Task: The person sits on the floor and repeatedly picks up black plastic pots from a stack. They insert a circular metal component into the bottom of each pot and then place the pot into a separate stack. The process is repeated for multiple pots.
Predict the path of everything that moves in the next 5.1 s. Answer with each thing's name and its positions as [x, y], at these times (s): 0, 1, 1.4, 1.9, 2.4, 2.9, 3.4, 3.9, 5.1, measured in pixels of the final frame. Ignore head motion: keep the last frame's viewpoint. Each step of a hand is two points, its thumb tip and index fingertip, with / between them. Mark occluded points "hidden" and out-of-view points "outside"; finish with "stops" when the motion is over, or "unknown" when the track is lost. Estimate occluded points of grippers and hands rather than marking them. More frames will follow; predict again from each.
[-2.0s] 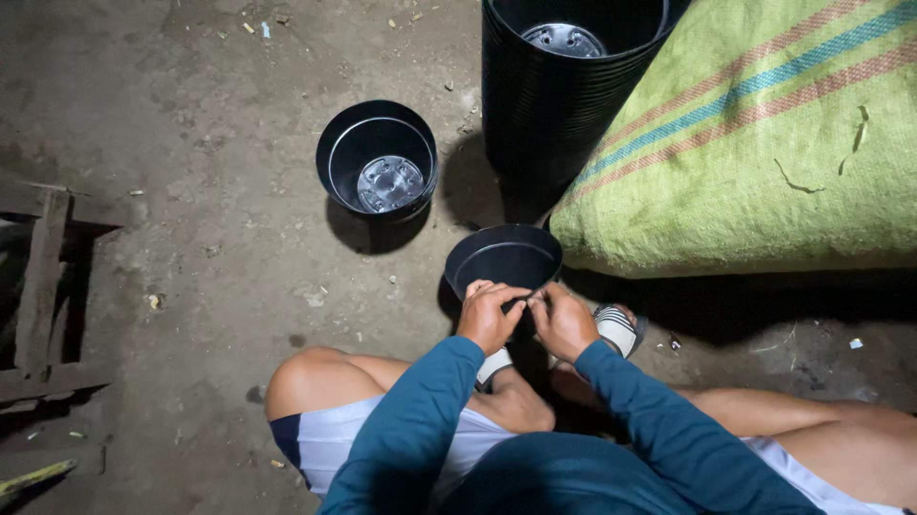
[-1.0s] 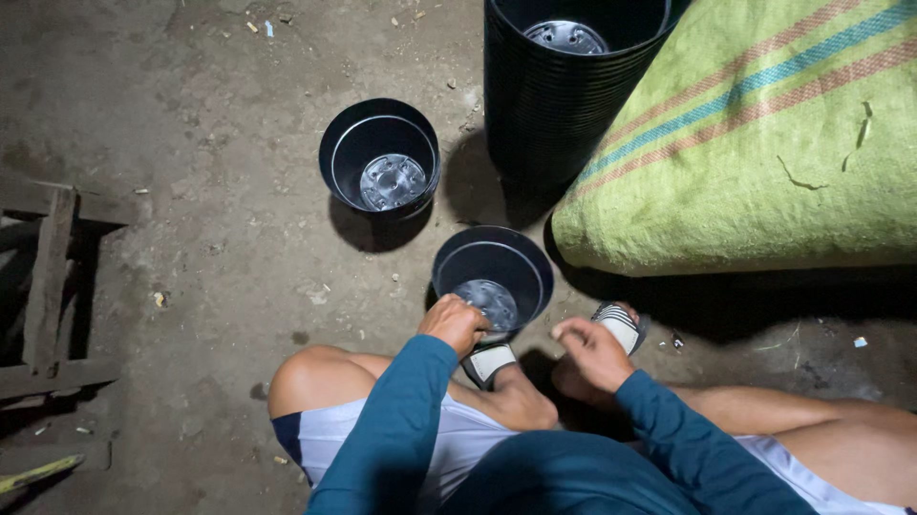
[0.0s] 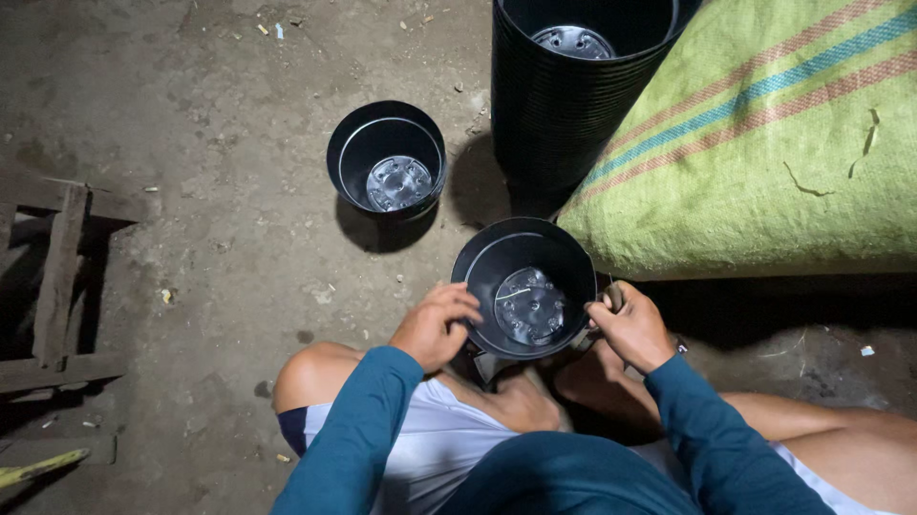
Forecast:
black plastic pot: [523, 288] [520, 261] [522, 258] [506, 307] [501, 291] [497, 285] [494, 294] [455, 240] outside
small metal blade tool: [613, 295] [615, 282] [617, 281] [560, 292] [542, 314] [539, 313] hidden hidden hidden
left hand: [460, 326]/[478, 319] [453, 261]/[442, 231] [520, 338]/[523, 320] [513, 302]/[514, 293] [522, 307]/[521, 296] [521, 315]/[525, 305] [524, 323]/[526, 313] [472, 270]/[478, 258] [421, 202]/[415, 203]
right hand: [592, 307]/[601, 310] [589, 286]/[601, 289] [591, 284]/[607, 289] [564, 302]/[563, 293] [535, 318]/[538, 304] [535, 323]/[541, 310] [534, 325]/[541, 318] [598, 319]/[591, 318] [571, 352]/[573, 348]

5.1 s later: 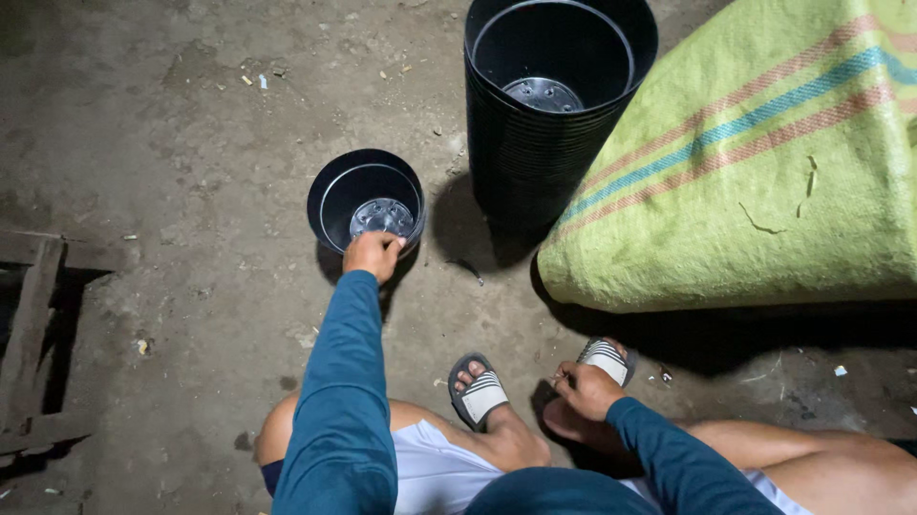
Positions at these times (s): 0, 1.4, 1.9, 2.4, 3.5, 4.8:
black plastic pot: [367, 205] [461, 292] [462, 288] [459, 275] [511, 284] [472, 301]
small metal blade tool: hidden [503, 301] [514, 310] [516, 313] [606, 257] [517, 332]
left hand: [403, 240]/[397, 241] [466, 297]/[467, 281] [480, 310]/[481, 295] [495, 322]/[500, 312] [468, 366]/[476, 345] [494, 328]/[493, 316]
right hand: [557, 382]/[558, 378] [495, 306]/[497, 290] [502, 312]/[504, 297] [507, 318]/[517, 310] [589, 276]/[609, 279] [511, 335]/[511, 322]

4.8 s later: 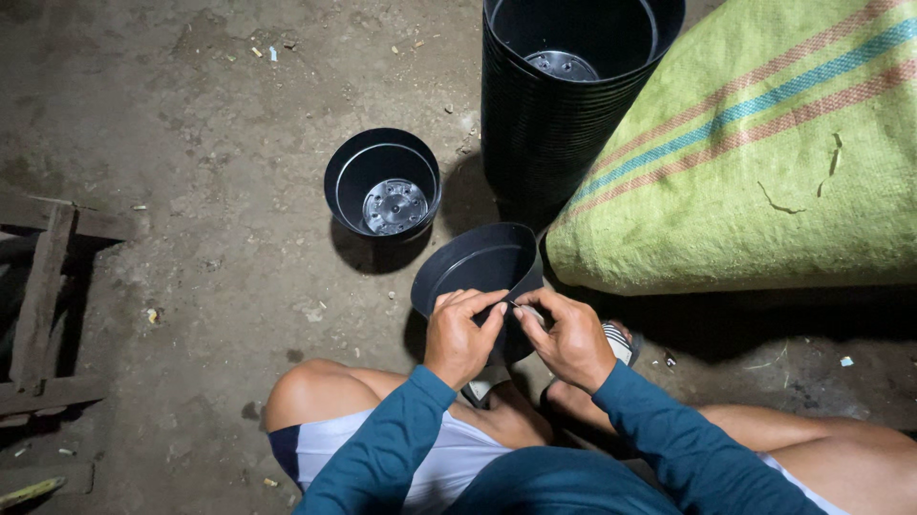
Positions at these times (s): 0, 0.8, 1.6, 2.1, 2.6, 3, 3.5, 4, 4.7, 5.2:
black plastic pot: [480, 279] [476, 271] [485, 282] [502, 283] [550, 308] [508, 293] [493, 284] [494, 293] [493, 286] [454, 251]
small metal blade tool: [526, 310] [528, 313] [569, 278] [591, 261] [600, 230] [618, 236] [575, 297] [538, 319] [539, 323] hidden
left hand: [503, 305]/[502, 294] [509, 318]/[514, 303] [511, 320]/[517, 307] [555, 358]/[547, 326] [513, 392]/[525, 376] [515, 368]/[520, 355] [511, 327]/[515, 315] [518, 317]/[519, 304] [526, 328]/[529, 314] [486, 294]/[490, 280]
right hand: [519, 314]/[520, 301] [522, 318]/[527, 310] [549, 321]/[541, 323] [571, 269]/[583, 275] [584, 245]/[596, 253] [611, 220]/[612, 236] [583, 312]/[583, 301] [533, 325]/[536, 312] [530, 326]/[541, 317] [567, 336]/[561, 332]

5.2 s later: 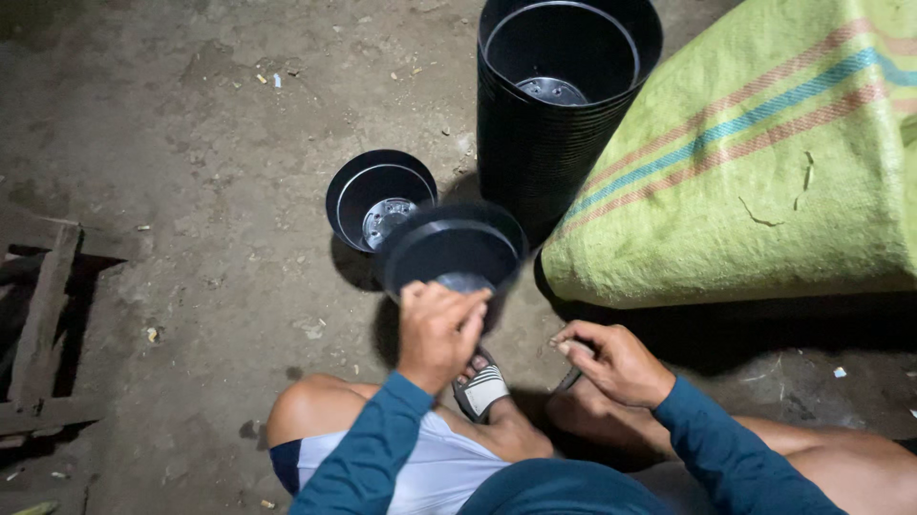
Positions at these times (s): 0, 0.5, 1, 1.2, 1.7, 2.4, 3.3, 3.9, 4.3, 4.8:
black plastic pot: [453, 265] outside [578, 30] stops
black plastic pot: [380, 199] [380, 199] [380, 199] [386, 194] [374, 193] [469, 260] [467, 292] [480, 282] [489, 267] [542, 305]
small metal blade tool: hidden hidden hidden hidden hidden [527, 292] [523, 300] [544, 306] [583, 276] [613, 239]
left hand: [484, 305]/[488, 291] [600, 59]/[631, 11] [442, 207]/[424, 198] [424, 232]/[418, 232] [410, 223]/[402, 226] [451, 254]/[449, 241] [497, 306]/[499, 292] [511, 315]/[515, 305] [536, 331]/[545, 311] [491, 374]/[507, 361]
right hand: [563, 348]/[558, 344] [559, 386]/[555, 383] [559, 386]/[554, 383] [556, 391]/[551, 387] [552, 390]/[550, 390] [527, 304]/[528, 289] [515, 308]/[521, 296] [538, 313]/[538, 310] [564, 280]/[571, 294] [599, 255]/[614, 259]

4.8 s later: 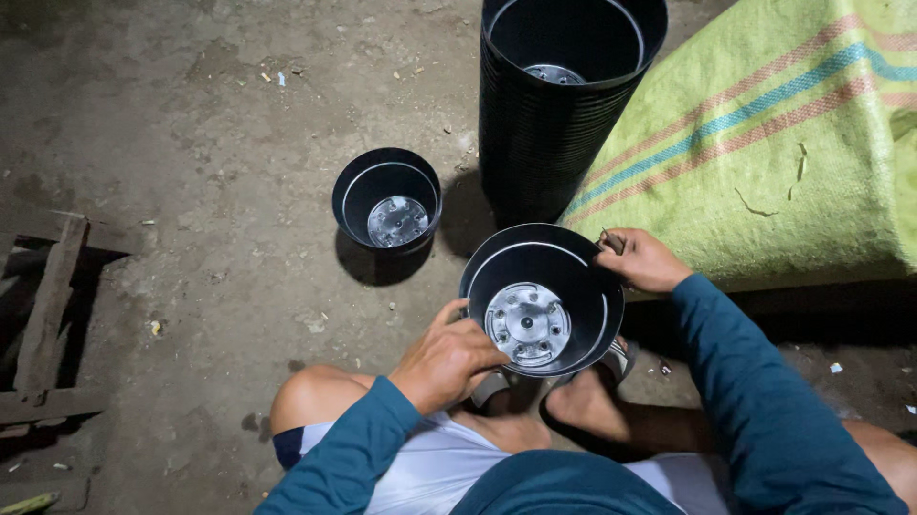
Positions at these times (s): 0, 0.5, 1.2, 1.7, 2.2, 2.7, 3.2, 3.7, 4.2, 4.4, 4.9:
black plastic pot: [542, 300] [492, 312] [481, 301] [480, 295] [506, 307] [509, 276] [558, 316] [520, 306] [503, 319] [501, 320] [491, 312]
small metal blade tool: [612, 242] [545, 303] [531, 322] [532, 324] [566, 333] [591, 287] [604, 246] [611, 246] [544, 328] stops
left hand: [491, 374]/[506, 361] [500, 316]/[502, 307] [507, 325]/[510, 313] [515, 333]/[519, 319] [546, 346]/[552, 329] [556, 344]/[562, 319] [515, 387]/[528, 371] [515, 362]/[521, 353] [514, 331]/[516, 317] [514, 332]/[516, 318] [515, 339]/[519, 326]
right hand: [598, 258]/[612, 261] [544, 310]/[544, 298] [528, 329]/[532, 316] [525, 325]/[531, 316] [567, 340]/[567, 340] [572, 292]/[580, 302] [592, 265]/[611, 262] [605, 233]/[604, 245] [538, 332]/[541, 320] [537, 334]/[540, 322] [533, 339]/[537, 324]

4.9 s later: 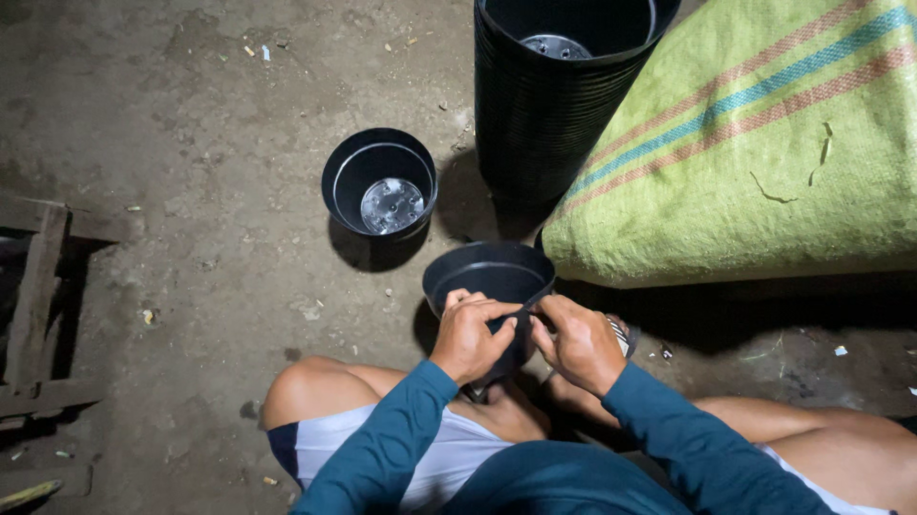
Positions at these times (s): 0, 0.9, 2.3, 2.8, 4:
black plastic pot: [489, 293] [393, 106] outside stops
black plastic pot: [380, 185] hidden [373, 192] [371, 163] [466, 239]
small metal blade tool: [540, 316] hidden hidden hidden [524, 287]
left hand: [513, 322]/[518, 309] [446, 206]/[452, 183] [410, 223]/[404, 227] [396, 191]/[392, 179] [500, 295]/[501, 281]
right hand: [532, 323]/[535, 307] [591, 314]/[580, 307] [558, 375]/[557, 372] [551, 335]/[553, 330] [518, 299]/[524, 283]

